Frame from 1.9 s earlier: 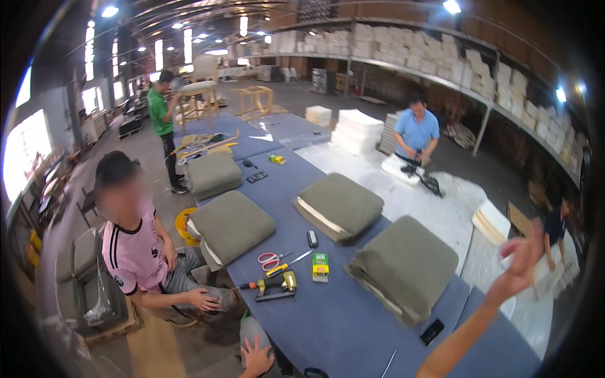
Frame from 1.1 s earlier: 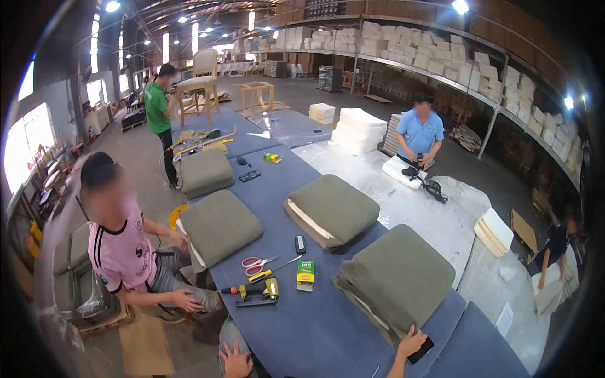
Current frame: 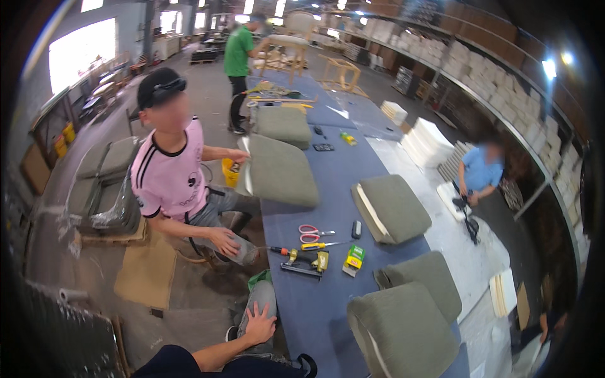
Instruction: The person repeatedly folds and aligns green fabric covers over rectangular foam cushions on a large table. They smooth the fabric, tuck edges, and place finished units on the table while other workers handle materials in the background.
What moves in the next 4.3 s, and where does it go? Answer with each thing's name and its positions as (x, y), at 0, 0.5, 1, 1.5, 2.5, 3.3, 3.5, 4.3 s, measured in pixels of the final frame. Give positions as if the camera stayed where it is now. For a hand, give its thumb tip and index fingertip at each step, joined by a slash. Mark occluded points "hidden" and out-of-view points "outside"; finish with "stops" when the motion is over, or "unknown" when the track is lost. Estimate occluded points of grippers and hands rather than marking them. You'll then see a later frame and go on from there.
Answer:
green fabric-covered foam cushion: (405, 332) (439, 311) (442, 304) (418, 297) (364, 300) (366, 295) (334, 310) (327, 324)
left hand: (273, 328)/(274, 320) (268, 324)/(271, 316) (291, 317)/(284, 309) (409, 315)/(415, 282) (367, 317)/(372, 283) (359, 312)/(369, 279) (289, 334)/(300, 297) (264, 347)/(278, 317)
right hand: outside (480, 336)/(470, 338) (449, 302)/(437, 319) (305, 322)/(309, 322) (387, 284)/(377, 284) (411, 274)/(399, 275) (396, 272)/(387, 277) (408, 305)/(392, 301)

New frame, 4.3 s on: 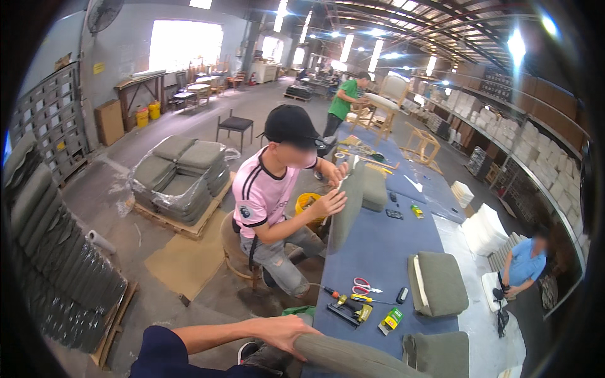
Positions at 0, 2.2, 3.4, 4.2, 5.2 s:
green fabric-covered foam cushion: (359, 360) (406, 372) outside (376, 373) (368, 371)
left hand: (303, 360)/(327, 340) outside/(381, 360) outside/(437, 364) (450, 319)/(458, 330) (443, 324)/(441, 346)
right hand: (425, 371)/(413, 365) (456, 371)/(447, 358) (460, 338)/(445, 340) (450, 319)/(437, 321) (432, 329)/(425, 321)

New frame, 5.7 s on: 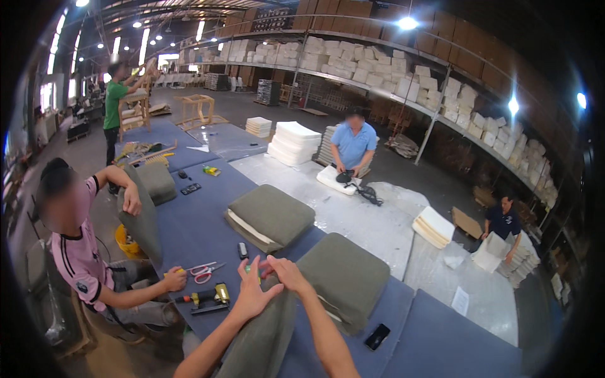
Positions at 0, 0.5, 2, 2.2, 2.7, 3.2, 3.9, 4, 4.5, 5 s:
green fabric-covered foam cushion: (263, 338) (242, 327) (279, 351) (255, 346) (263, 344) (275, 351) (291, 338) (284, 338) (261, 339) (273, 331)
left hand: (282, 286)/(255, 256) (252, 287)/(249, 287) (225, 360)/(224, 333) (214, 355)/(211, 332) (183, 350)/(201, 346) (200, 346)/(210, 347) (265, 354)/(265, 345) (263, 349)/(265, 338) (250, 336)/(255, 319) (288, 260)/(295, 266)
right hand: (267, 257)/(262, 265) (242, 266)/(244, 275) (358, 330)/(350, 328) (333, 321)/(327, 323) (353, 334)/(336, 332) (332, 340)/(326, 333) (313, 346)/(325, 317) (296, 339)/(317, 308) (268, 352)/(276, 323) (297, 275)/(307, 259)

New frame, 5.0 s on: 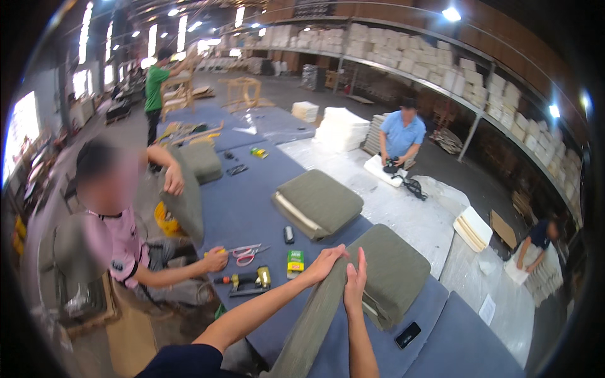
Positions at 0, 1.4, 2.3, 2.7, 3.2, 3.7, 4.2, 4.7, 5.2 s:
green fabric-covered foam cushion: (316, 321) (319, 343) (323, 341) (331, 329) (316, 332) (324, 337) (331, 335) (327, 343) (326, 336)
left hand: (340, 250)/(345, 256) (337, 268)/(344, 264) (307, 310)/(314, 311) (311, 350)/(319, 356) (365, 247)/(364, 266) (354, 270)/(360, 272) (319, 372)/(331, 373) (300, 349)/(307, 342) (278, 307)/(280, 311)
right hand: (350, 267)/(361, 250) (339, 266)/(335, 269) (319, 314)/(319, 316) (324, 331)/(323, 321) (379, 248)/(375, 239) (352, 262)/(346, 268) (305, 376)/(303, 368) (368, 298)/(368, 278) (363, 330)/(359, 323)

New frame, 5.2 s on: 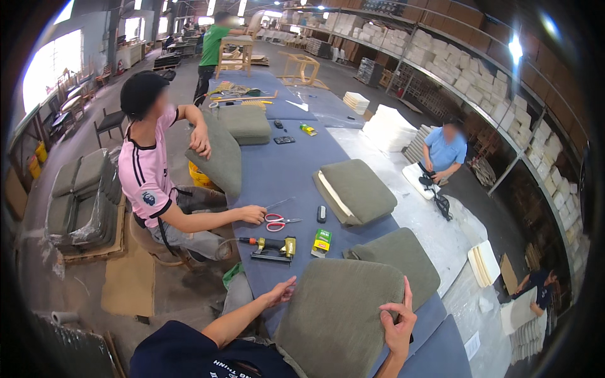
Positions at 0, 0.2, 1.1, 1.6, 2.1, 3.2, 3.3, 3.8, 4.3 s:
green fabric-covered foam cushion: (337, 318) (336, 315) (350, 321) (325, 310) (344, 331) (352, 310) (356, 317) (360, 344) (331, 327)
left hand: (295, 279)/(294, 284) (293, 277)/(297, 282) (341, 355)/(364, 312) (369, 343)/(395, 315) (283, 344)/(296, 317) (318, 350)/(314, 315) (321, 364)/(317, 323) (347, 376)/(349, 355) (390, 308)/(398, 274)
right hand: (382, 315)/(380, 308) (380, 321)/(385, 307) (376, 327)/(368, 316) (414, 323)/(393, 313) (436, 339)/(413, 326) (409, 262)/(398, 269) (413, 266)/(401, 274) (412, 266)/(397, 276) (411, 251)/(398, 254)

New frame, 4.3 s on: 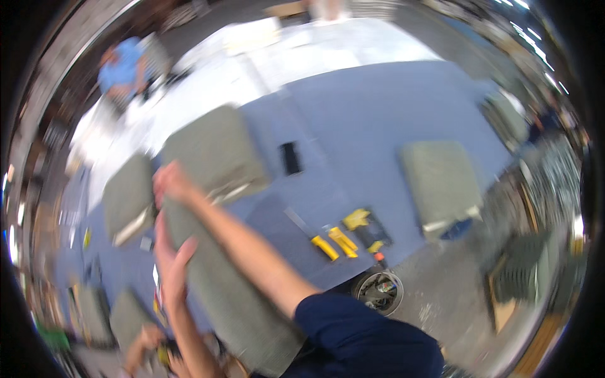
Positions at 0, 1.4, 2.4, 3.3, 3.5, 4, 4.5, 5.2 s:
green fabric-covered foam cushion: (232, 293) (216, 286) (209, 286) (205, 273) (203, 271) (206, 300) (228, 308) (213, 285)
left hand: (192, 247)/(165, 216) (134, 248)/(144, 216) (136, 248)/(150, 221) (147, 261)/(160, 236) (146, 264)/(159, 238) (161, 275)/(173, 247) (193, 237)/(154, 222) (187, 264)/(160, 235)
right hand: (154, 179)/(159, 193) (137, 243)/(154, 237) (136, 247)/(153, 241) (160, 308)/(150, 302) (157, 315)/(150, 311) (171, 286)/(158, 276) (138, 228)/(137, 211) (149, 142)/(168, 72)

